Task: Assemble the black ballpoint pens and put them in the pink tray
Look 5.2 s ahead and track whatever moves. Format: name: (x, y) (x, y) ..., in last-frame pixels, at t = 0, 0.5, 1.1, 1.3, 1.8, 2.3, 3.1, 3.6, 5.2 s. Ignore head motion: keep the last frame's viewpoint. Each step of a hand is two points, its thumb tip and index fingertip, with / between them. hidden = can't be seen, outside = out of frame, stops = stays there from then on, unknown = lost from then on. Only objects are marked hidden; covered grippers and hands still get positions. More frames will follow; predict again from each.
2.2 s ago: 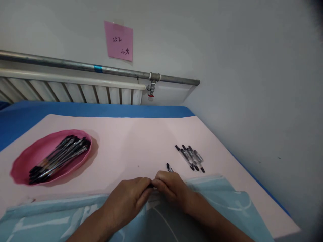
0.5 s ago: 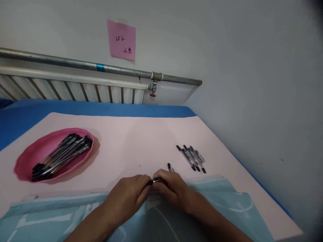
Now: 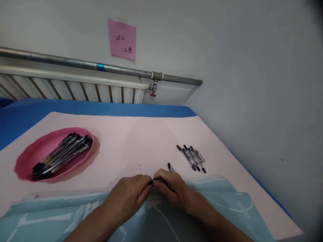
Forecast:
black ballpoint pen: (150, 182) (150, 183) (150, 182) (150, 183) (149, 183) (150, 184) (146, 178) (127, 159) (119, 163)
left hand: (151, 186)/(150, 190) (151, 186)/(149, 190) (150, 186)/(148, 190) (150, 187)/(148, 191) (149, 186)/(148, 189) (149, 187)/(149, 190) (147, 181)/(146, 184) (128, 162)/(129, 161) (118, 155)/(119, 156)
right hand: (154, 182)/(155, 186) (155, 182)/(154, 186) (153, 181)/(155, 186) (154, 180)/(157, 188) (153, 182)/(153, 187) (154, 182)/(155, 188) (157, 172)/(158, 179) (157, 175)/(156, 176) (165, 170)/(164, 173)

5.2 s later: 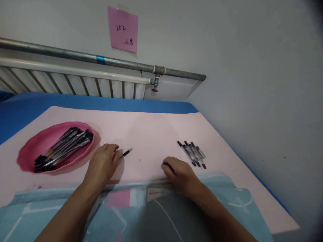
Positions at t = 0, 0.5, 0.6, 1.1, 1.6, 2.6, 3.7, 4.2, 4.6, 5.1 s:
black ballpoint pen: (120, 157) (120, 164) (118, 164) (118, 164) (118, 164) (143, 169) (143, 176) (144, 176) (143, 177) (109, 141)
clear and black pen cap: hidden (170, 163) (170, 163) (170, 162) (167, 162) (166, 158) (151, 172) (146, 174) (146, 175) (113, 136)
left hand: (119, 150)/(120, 150) (133, 158)/(136, 156) (138, 162)/(141, 161) (143, 168)/(147, 167) (78, 137)/(82, 133) (146, 168)/(148, 169) (152, 177)/(154, 176) (152, 177)/(151, 176) (152, 178)/(151, 176) (112, 144)/(116, 138)
right hand: (165, 165)/(164, 168) (171, 165)/(168, 162) (171, 166)/(168, 161) (168, 165)/(166, 163) (167, 164)/(168, 164) (170, 154)/(169, 155) (155, 172)/(155, 177) (152, 171)/(155, 180) (151, 172)/(155, 182) (149, 171)/(147, 173)

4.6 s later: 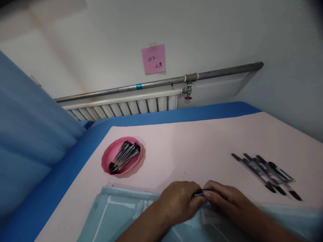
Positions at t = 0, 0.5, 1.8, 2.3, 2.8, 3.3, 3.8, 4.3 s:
black ballpoint pen: (195, 194) (157, 155) (123, 150) hidden hidden hidden hidden hidden
clear and black pen cap: (199, 192) (162, 151) hidden hidden hidden hidden hidden hidden
clear pen barrel with black grip: (251, 171) (251, 171) (251, 171) (251, 171) (253, 167) (249, 178) (201, 182) (191, 176)
thin black ink refill: hidden hidden hidden hidden hidden hidden (242, 184) (232, 180)
left hand: (206, 198)/(204, 196) (159, 157)/(161, 151) (124, 149)/(125, 148) (160, 159)/(158, 154) (177, 174)/(177, 168) (194, 184)/(195, 181) (200, 177)/(199, 176) (195, 176)/(196, 171)
right hand: (203, 190)/(210, 203) (201, 189)/(198, 191) (203, 196)/(203, 204) (255, 165)/(256, 158) (265, 171)/(260, 172) (254, 182)/(250, 181) (208, 197)/(204, 193) (240, 185)/(232, 179)

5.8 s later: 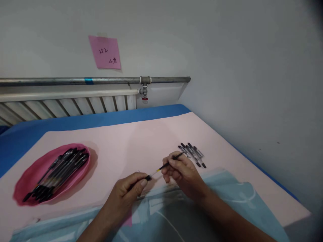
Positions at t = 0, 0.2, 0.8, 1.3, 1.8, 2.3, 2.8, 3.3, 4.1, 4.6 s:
clear pen barrel with black grip: (139, 182) (144, 184) (138, 179) (137, 181) (136, 182) (138, 185) (142, 188) (141, 191) (142, 191) (144, 193)
thin black ink refill: (167, 164) (163, 172) (150, 171) (150, 171) (150, 174) (153, 176) hidden hidden hidden hidden
small metal pen tip cone: (189, 157) (189, 157) hidden hidden (178, 159) (167, 164) (156, 182) (155, 185) (155, 186) (155, 189)
left hand: (147, 180)/(151, 181) (150, 182)/(155, 185) (146, 177)/(147, 179) (146, 179)/(147, 182) (146, 180)/(149, 186) (148, 182)/(151, 189) (151, 187)/(155, 191) (152, 189)/(157, 190) (152, 189)/(155, 194) (154, 191)/(158, 195)
right hand: (170, 159)/(172, 160) (160, 175)/(160, 175) (189, 153)/(186, 154) (191, 157)/(187, 156) (180, 159)/(178, 160) (169, 166)/(167, 166) (157, 183)/(155, 181) (156, 183)/(158, 185) (157, 186)/(158, 189) (157, 186)/(160, 195)

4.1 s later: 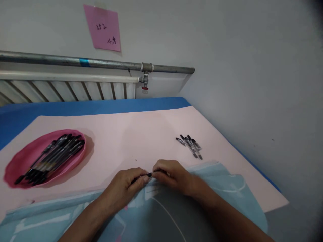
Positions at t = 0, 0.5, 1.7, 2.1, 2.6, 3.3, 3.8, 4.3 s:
clear pen barrel with black grip: (139, 178) (140, 180) (141, 174) (139, 174) (136, 173) (135, 172) (136, 176) (140, 175)
small metal pen tip cone: (152, 174) (153, 176) (153, 170) (152, 170) (149, 168) hidden hidden hidden
clear and black pen cap: (181, 141) (181, 141) (181, 141) (178, 144) (176, 146) (149, 165) (143, 172) (145, 172)
left hand: (149, 177)/(151, 182) (151, 178)/(154, 183) (146, 177)/(149, 174) (145, 175)/(148, 175) (143, 172)/(145, 177) (143, 171)/(144, 177) (145, 175)/(146, 177) (145, 176)/(146, 174)
right hand: (155, 174)/(155, 177) (154, 175)/(157, 182) (168, 146)/(166, 148) (181, 145)/(180, 144) (175, 147)/(174, 147) (155, 162)/(155, 160) (149, 166)/(152, 169) (147, 166)/(150, 170)

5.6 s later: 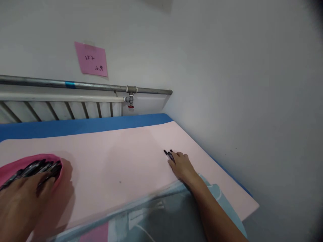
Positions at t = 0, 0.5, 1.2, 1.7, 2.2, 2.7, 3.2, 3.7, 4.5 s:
clear pen barrel with black grip: (168, 155) (132, 159) (119, 171) (116, 171) (114, 168) (106, 169) (90, 175) (96, 178) (98, 181)
thin black ink refill: hidden hidden hidden hidden hidden (108, 165) (111, 166) (115, 151) (114, 153)
clear pen barrel with black grip: (173, 153) (137, 156) (116, 161) (113, 162) (116, 159) stops
clear and black pen cap: hidden (130, 160) (100, 168) stops
thin black ink refill: hidden hidden (117, 158) (114, 157) hidden hidden hidden (108, 157) (108, 157)
right hand: (170, 159)/(171, 153) (140, 166)/(135, 156) (121, 162)/(118, 163) (115, 165)/(115, 167) (118, 172)/(121, 173) (109, 178)/(112, 178) (122, 172)/(117, 171) (114, 154)/(115, 154) (114, 152)/(116, 153)

